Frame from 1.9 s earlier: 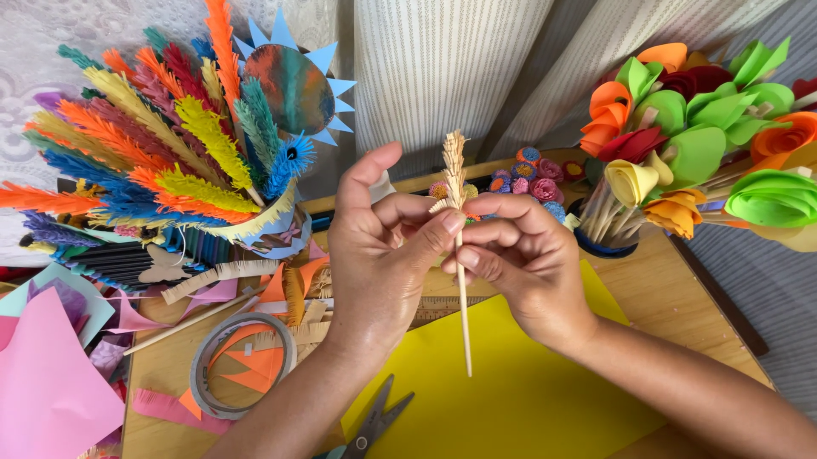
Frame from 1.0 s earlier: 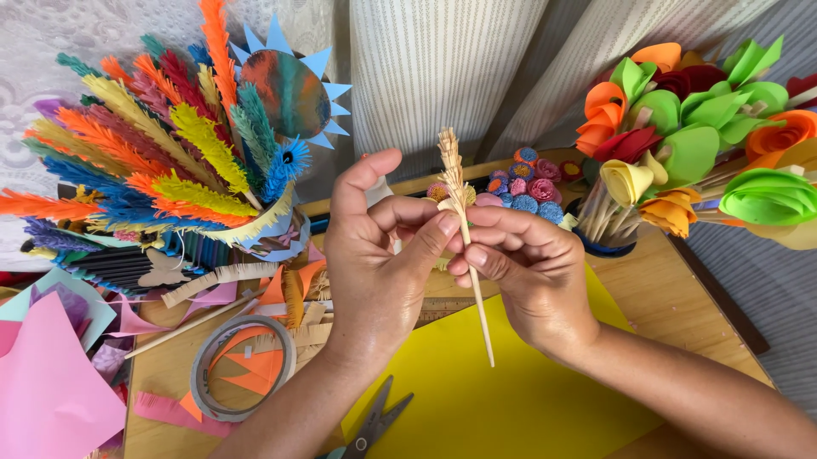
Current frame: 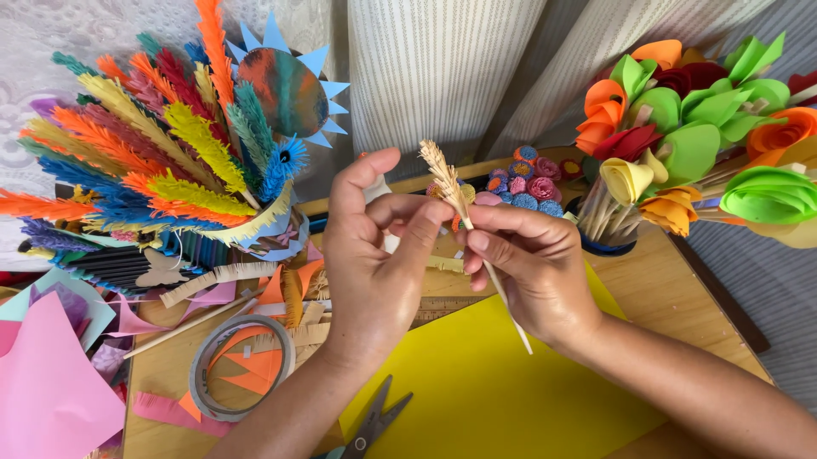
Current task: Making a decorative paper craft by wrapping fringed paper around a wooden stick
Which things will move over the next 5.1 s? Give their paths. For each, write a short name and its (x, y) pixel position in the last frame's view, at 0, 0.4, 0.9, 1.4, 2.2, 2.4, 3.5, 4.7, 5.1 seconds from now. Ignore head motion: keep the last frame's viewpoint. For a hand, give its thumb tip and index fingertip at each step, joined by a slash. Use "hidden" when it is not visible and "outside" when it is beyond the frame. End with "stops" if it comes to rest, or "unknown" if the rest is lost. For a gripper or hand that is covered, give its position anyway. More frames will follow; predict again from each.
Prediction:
wooden stick wrapped with beige fringed paper: (474, 238) (468, 245) (455, 272) (447, 286) (448, 296) (448, 296) (451, 299) hidden hidden
roll of white tape: (241, 367) (241, 367) (241, 367) (234, 377) (247, 361) (293, 369) (398, 396) (391, 400) (401, 379)
left hand: (438, 204)/(400, 160) (401, 192)/(371, 154) (413, 236)/(417, 214) (236, 354)/(238, 344) (200, 341)/(198, 345) (263, 345)/(249, 341) (437, 431)/(408, 382) (394, 319)/(405, 325) (389, 287)/(411, 287)
right hand: (476, 245)/(474, 212) (466, 238)/(461, 214) (442, 258)/(438, 241) (437, 277)/(432, 260) (442, 288)/(440, 271) (449, 295)/(441, 276) (451, 301)/(446, 282) (434, 328)/(416, 314) (428, 316)/(415, 304)

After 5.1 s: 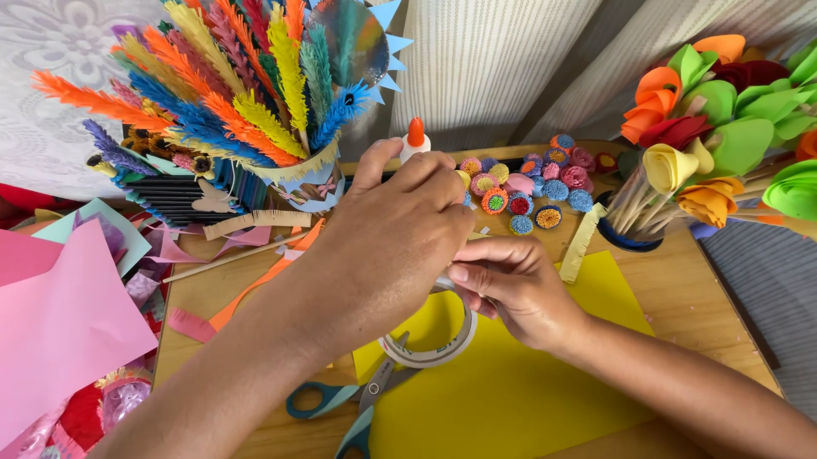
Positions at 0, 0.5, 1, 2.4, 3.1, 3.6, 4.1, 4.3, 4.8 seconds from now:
wooden stick wrapped with beige fringed paper: hidden (451, 262) (462, 253) (480, 243) (467, 246) (466, 251) (466, 255) (461, 264) (456, 274)
roll of white tape: (428, 323) (425, 321) (429, 315) (461, 293) (456, 295) (454, 300) (454, 303) (455, 308) (451, 309)
teal-handled scissors: (365, 397) (365, 397) (365, 397) (365, 397) (364, 397) (356, 395) (343, 355) (354, 349) (370, 343)
left hand: (428, 236)/(448, 238) (436, 256)/(434, 243) (396, 297)/(393, 306) (492, 346)/(475, 334) (347, 456)/(323, 408) (332, 432)/(320, 422) (339, 420)/(328, 346) (341, 402)/(346, 368) (323, 395)/(320, 390)
right hand: (456, 272)/(446, 260) (452, 265)/(443, 246) (456, 250)/(444, 224) (479, 253)/(473, 224) (468, 256)/(456, 233) (472, 262)/(455, 242) (473, 267)/(455, 248) (468, 277)/(450, 258) (466, 289)/(449, 265)

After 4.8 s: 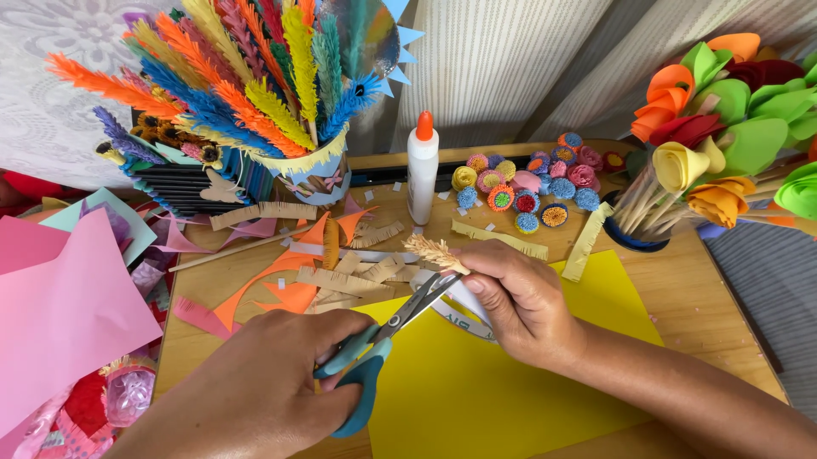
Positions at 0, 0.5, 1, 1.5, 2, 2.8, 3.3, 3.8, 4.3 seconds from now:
wooden stick wrapped with beige fringed paper: (466, 270) (464, 273) (464, 274) (462, 276) (463, 271) (471, 249) (471, 259) (484, 241) (483, 243)
roll of white tape: (460, 305) (459, 306) (459, 306) (458, 307) (458, 307) (466, 312) (472, 310) (474, 307) (470, 318)
teal-handled scissors: (379, 337) (386, 337) (389, 336) (388, 339) (360, 340) (261, 321) stops
small white piece of tape: hidden hidden hidden hidden (440, 279) (448, 258) (449, 266) (430, 259) (414, 251)
left hand: (330, 387)/(327, 382) (342, 387)/(335, 382) (349, 387)/(341, 385) (350, 392)/(352, 380) (333, 402)/(348, 336) (424, 290)/(419, 262) (442, 271)/(442, 277) (428, 283)/(419, 269) (384, 263)/(408, 260)
right hand: (475, 285)/(459, 261) (475, 286)/(458, 264) (473, 287)/(456, 265) (473, 290)/(455, 266) (471, 287)/(458, 262) (477, 264)/(466, 235) (478, 273)/(462, 246) (487, 253)/(476, 225) (487, 258)/(471, 233)

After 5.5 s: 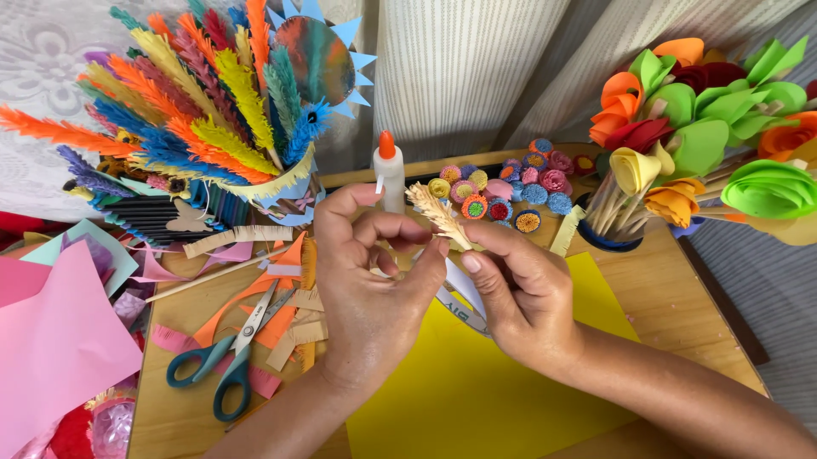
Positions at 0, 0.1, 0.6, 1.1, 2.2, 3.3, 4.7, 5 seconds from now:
wooden stick wrapped with beige fringed paper: (466, 246) (466, 245) (459, 241) (451, 232) (435, 264) hidden (449, 247) (445, 240)
small white piece of tape: (379, 185) (383, 184) (382, 192) (418, 200) (463, 204) (482, 224) (461, 199) (412, 153)
left hand: (442, 244)/(382, 198) (440, 241)/(382, 196) (429, 242)/(380, 206) (422, 260)/(401, 206) (415, 243)/(446, 204) (422, 250)/(462, 223) (417, 277)/(445, 205) (422, 284)/(403, 168)
right hand: (470, 262)/(465, 232) (471, 262)/(469, 231) (463, 258)/(453, 227) (459, 245)/(442, 217) (436, 281)/(417, 256) (450, 274)/(470, 297) (452, 258)/(433, 221) (459, 256)/(444, 219)

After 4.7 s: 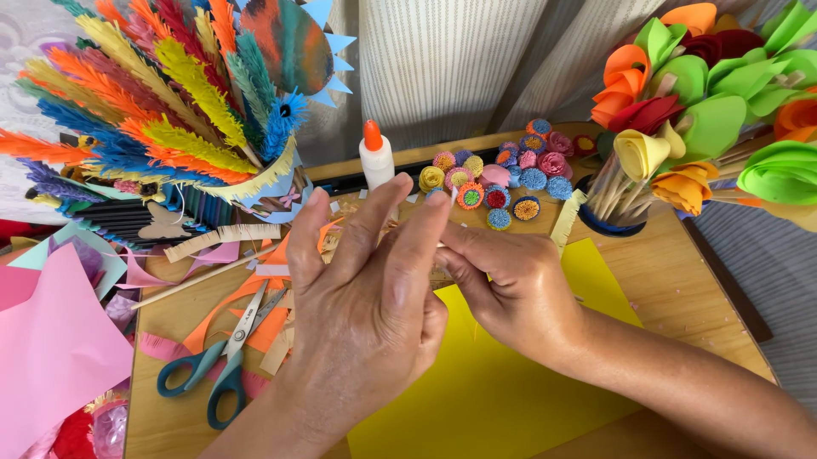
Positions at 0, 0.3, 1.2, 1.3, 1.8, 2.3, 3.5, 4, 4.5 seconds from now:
wooden stick wrapped with beige fringed paper: (442, 246) (437, 239) (441, 224) (420, 202) (444, 198) (446, 212) (470, 237) (448, 255) (446, 252)
roll of white tape: hidden hidden (454, 257) (457, 255) (465, 246) (459, 285) (444, 279) stops
small white piece of tape: (453, 195) (397, 148) (447, 186) (451, 190) (363, 156) (311, 154) hidden (292, 163) (305, 164)
left hand: (408, 279)/(435, 205) (414, 288)/(386, 165) (392, 243)/(425, 191) (407, 262)/(432, 196) (415, 282)/(372, 180) (391, 241)/(304, 164) (420, 253)/(410, 221) (425, 259)/(296, 175) (425, 256)/(311, 172)
right hand: (446, 255)/(424, 218) (454, 252)/(436, 215) (448, 234)/(438, 218) (455, 227)/(446, 211) (463, 211)/(456, 198) (448, 225)/(446, 194) (473, 233)/(462, 203) (455, 271)/(445, 239) (453, 265)/(445, 239)

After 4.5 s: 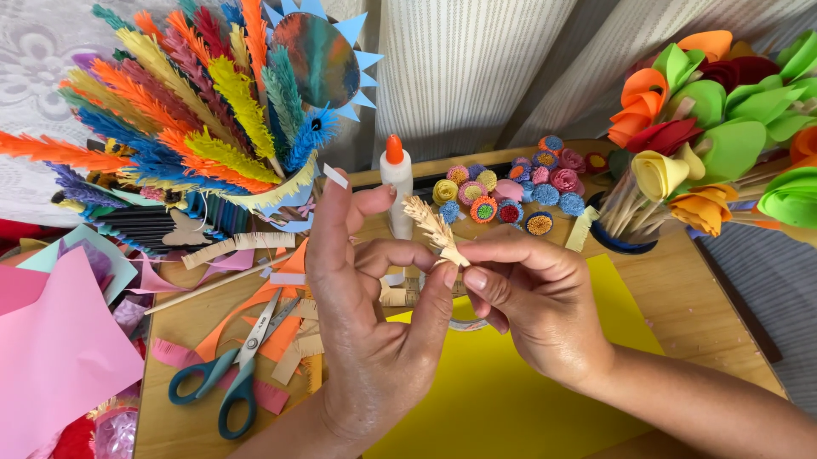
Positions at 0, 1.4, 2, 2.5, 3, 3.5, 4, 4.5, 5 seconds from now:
wooden stick wrapped with beige fringed paper: (467, 265) (462, 283) (456, 259) (456, 255) (448, 250) (453, 237) (486, 261) (467, 279) (472, 278)
small white piece of tape: (336, 176) hidden hidden hidden (528, 271) (511, 230) (497, 206) (445, 155) (485, 190)
left hand: (448, 269)/(341, 184) (437, 257)/(427, 189) (444, 256)/(437, 193) (437, 252)/(434, 190) (454, 264)/(507, 261) (436, 252)/(491, 231) (423, 262)/(483, 211) (405, 284)/(434, 168) (416, 291)/(467, 206)
right hand: (472, 278)/(464, 252) (455, 270)/(445, 265) (456, 274)/(440, 266) (452, 273)/(438, 261) (456, 279)/(441, 265) (463, 251)/(451, 264) (458, 255)/(465, 273) (447, 278)/(435, 281) (459, 271)/(468, 288)

